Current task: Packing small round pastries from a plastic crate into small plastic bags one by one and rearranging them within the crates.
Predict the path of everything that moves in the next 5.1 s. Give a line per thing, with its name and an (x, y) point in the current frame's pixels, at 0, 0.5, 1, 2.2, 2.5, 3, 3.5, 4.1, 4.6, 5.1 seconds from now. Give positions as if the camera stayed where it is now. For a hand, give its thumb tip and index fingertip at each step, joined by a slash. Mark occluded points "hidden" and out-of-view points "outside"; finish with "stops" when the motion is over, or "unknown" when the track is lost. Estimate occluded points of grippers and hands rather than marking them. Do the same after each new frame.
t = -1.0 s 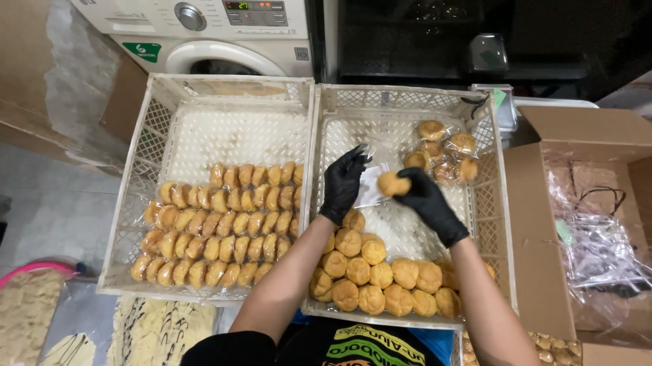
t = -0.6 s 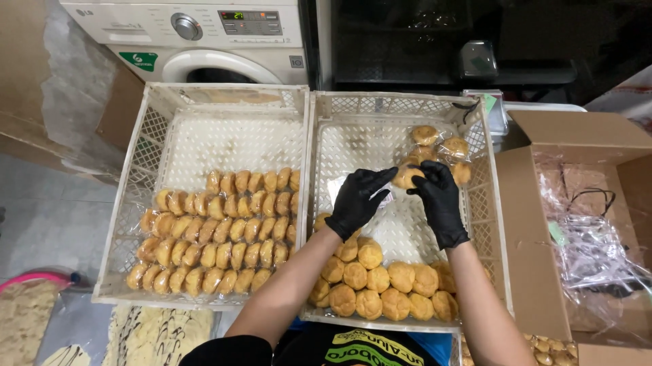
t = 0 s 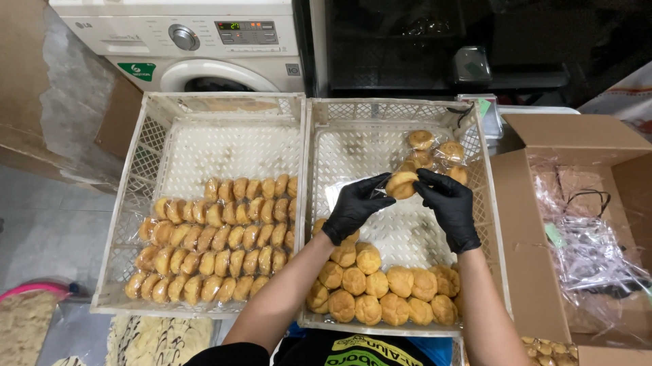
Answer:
round golden pastry: (401, 185) (394, 195) (386, 205) (389, 210) (395, 218) (398, 236) (397, 205) (392, 211) (385, 193) (199, 187)
small clear plastic bag: (400, 184) (394, 196) (388, 202) (390, 209) (396, 216) (399, 232) (397, 204) (392, 210) (385, 192) (199, 187)
left hand: (396, 203)/(388, 173) (397, 206)/(392, 183) (396, 199)/(395, 181) (382, 193)/(396, 180) (388, 196)/(400, 191) (396, 219)/(397, 211) (391, 199)/(392, 187) (382, 195)/(394, 191) (371, 189)/(378, 171) (198, 180)/(206, 175)
right hand: (413, 187)/(422, 171) (405, 200)/(407, 189) (406, 184)/(402, 187) (469, 207)/(462, 201) (404, 222)/(414, 202) (424, 229)/(416, 229) (546, 245)/(561, 234) (593, 240)/(605, 222) (516, 260)/(513, 246) (457, 261)/(456, 243)

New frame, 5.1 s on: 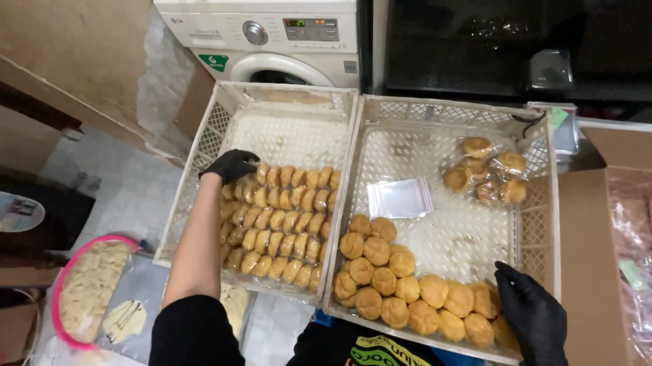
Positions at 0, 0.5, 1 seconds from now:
left hand: (251, 165)/(258, 161) (253, 164)/(259, 159) (439, 183)/(456, 156)
right hand: (501, 282)/(503, 263) (496, 282)/(495, 265) (486, 275)/(492, 266)

